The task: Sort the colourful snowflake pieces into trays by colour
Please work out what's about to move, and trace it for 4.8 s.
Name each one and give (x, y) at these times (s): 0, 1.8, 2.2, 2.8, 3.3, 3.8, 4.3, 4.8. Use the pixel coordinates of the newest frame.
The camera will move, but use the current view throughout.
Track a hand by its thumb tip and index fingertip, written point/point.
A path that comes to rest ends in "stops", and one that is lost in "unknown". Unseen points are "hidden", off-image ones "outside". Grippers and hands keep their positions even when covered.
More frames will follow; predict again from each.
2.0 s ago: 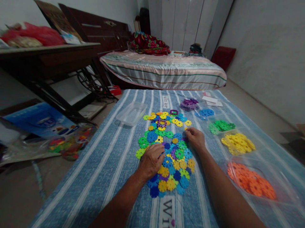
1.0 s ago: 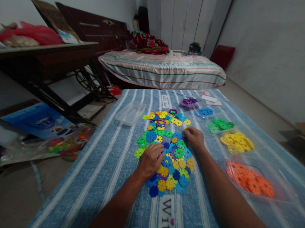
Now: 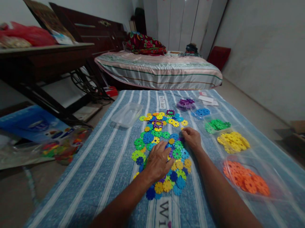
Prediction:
left hand: (172, 160)/(171, 151) (205, 118)/(206, 119) (181, 138)/(181, 138) (179, 147)/(179, 143) (178, 136)/(177, 139) (199, 121)/(196, 121) (164, 133)/(165, 133) (165, 137)/(164, 136)

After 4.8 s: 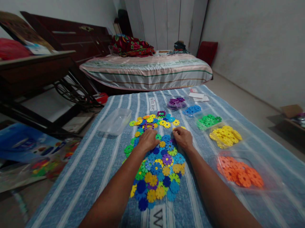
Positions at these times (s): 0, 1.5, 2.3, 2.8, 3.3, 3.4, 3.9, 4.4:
green snowflake piece: (158, 137) (150, 137) (174, 125) (193, 115) hidden hidden hidden hidden
left hand: (157, 141)/(156, 140) (147, 136)/(147, 138) (147, 137)/(145, 140) (188, 115)/(186, 117) (156, 129)/(154, 131) (142, 132)/(141, 133) (122, 145)/(123, 146) (129, 147)/(131, 148)

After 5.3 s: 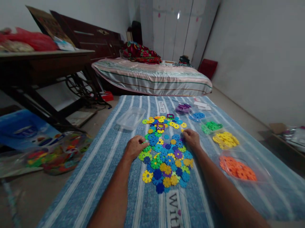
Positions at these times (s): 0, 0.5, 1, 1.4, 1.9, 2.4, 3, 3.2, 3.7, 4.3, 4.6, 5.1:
green snowflake piece: (147, 148) (147, 148) (148, 146) (147, 147) (149, 148) (161, 149) (207, 122) hidden hidden hidden hidden hidden
left hand: (148, 144)/(144, 144) (151, 143)/(146, 146) (150, 140)/(146, 143) (150, 142)/(149, 141) (152, 141)/(150, 140) (164, 143)/(162, 141) (140, 135)/(140, 137) (142, 137)/(142, 138) stops
right hand: (184, 133)/(182, 134) (184, 133)/(183, 133) (185, 134)/(183, 134) (185, 136)/(184, 135) (186, 139)/(184, 139) (163, 150)/(161, 148) (210, 120)/(210, 122) (205, 128)/(205, 128) (158, 149)/(155, 144) (159, 150)/(158, 151) (162, 153)/(160, 152) (163, 153)/(161, 151)

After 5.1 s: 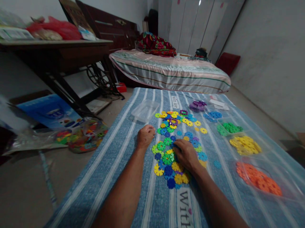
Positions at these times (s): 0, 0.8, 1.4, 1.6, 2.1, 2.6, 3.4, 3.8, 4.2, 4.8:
green snowflake piece: (167, 159) (167, 159) (167, 154) (176, 141) hidden hidden hidden hidden hidden hidden
green snowflake piece: hidden hidden hidden (168, 140) (168, 140) (168, 140) (171, 152) (211, 125) hidden hidden
right hand: (175, 148)/(172, 146) (168, 162)/(166, 151) (166, 157)/(166, 158) (179, 140)/(178, 143) (215, 127)/(213, 129) (174, 159)/(173, 152) (170, 159)/(170, 151) (208, 128)/(209, 122) (205, 131)/(204, 128) (173, 150)/(173, 145)

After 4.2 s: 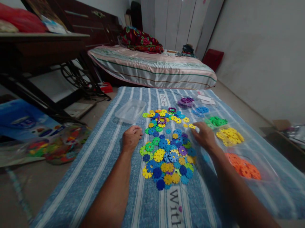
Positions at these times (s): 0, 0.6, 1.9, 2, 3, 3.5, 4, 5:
green snowflake piece: (149, 147) (149, 147) (149, 147) (149, 147) (147, 149) (150, 148) (198, 118) hidden
right hand: (192, 128)/(191, 125) (163, 150)/(162, 146) (194, 118)/(193, 123) (208, 112)/(207, 114) (149, 152)/(150, 148) (153, 149)/(151, 148) (203, 116)/(200, 116) (154, 163)/(155, 154)

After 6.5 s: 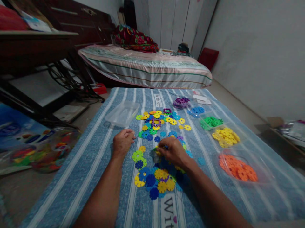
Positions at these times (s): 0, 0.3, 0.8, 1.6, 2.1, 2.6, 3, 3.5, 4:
green snowflake piece: (157, 150) (206, 117) hidden hidden hidden hidden hidden hidden hidden
green snowflake piece: (142, 134) (142, 134) (142, 134) (142, 134) (142, 134) (142, 134) (142, 134) (141, 137) (135, 137)
left hand: (134, 133)/(133, 133) (134, 132)/(133, 133) (134, 133)/(133, 133) (135, 134)/(134, 134) (136, 134)/(134, 134) (136, 135)/(135, 134) (143, 138)/(142, 133) (143, 137)/(138, 140) (133, 132)/(132, 136)
right hand: (158, 149)/(160, 151) (203, 115)/(202, 116) (169, 142)/(170, 145) stops

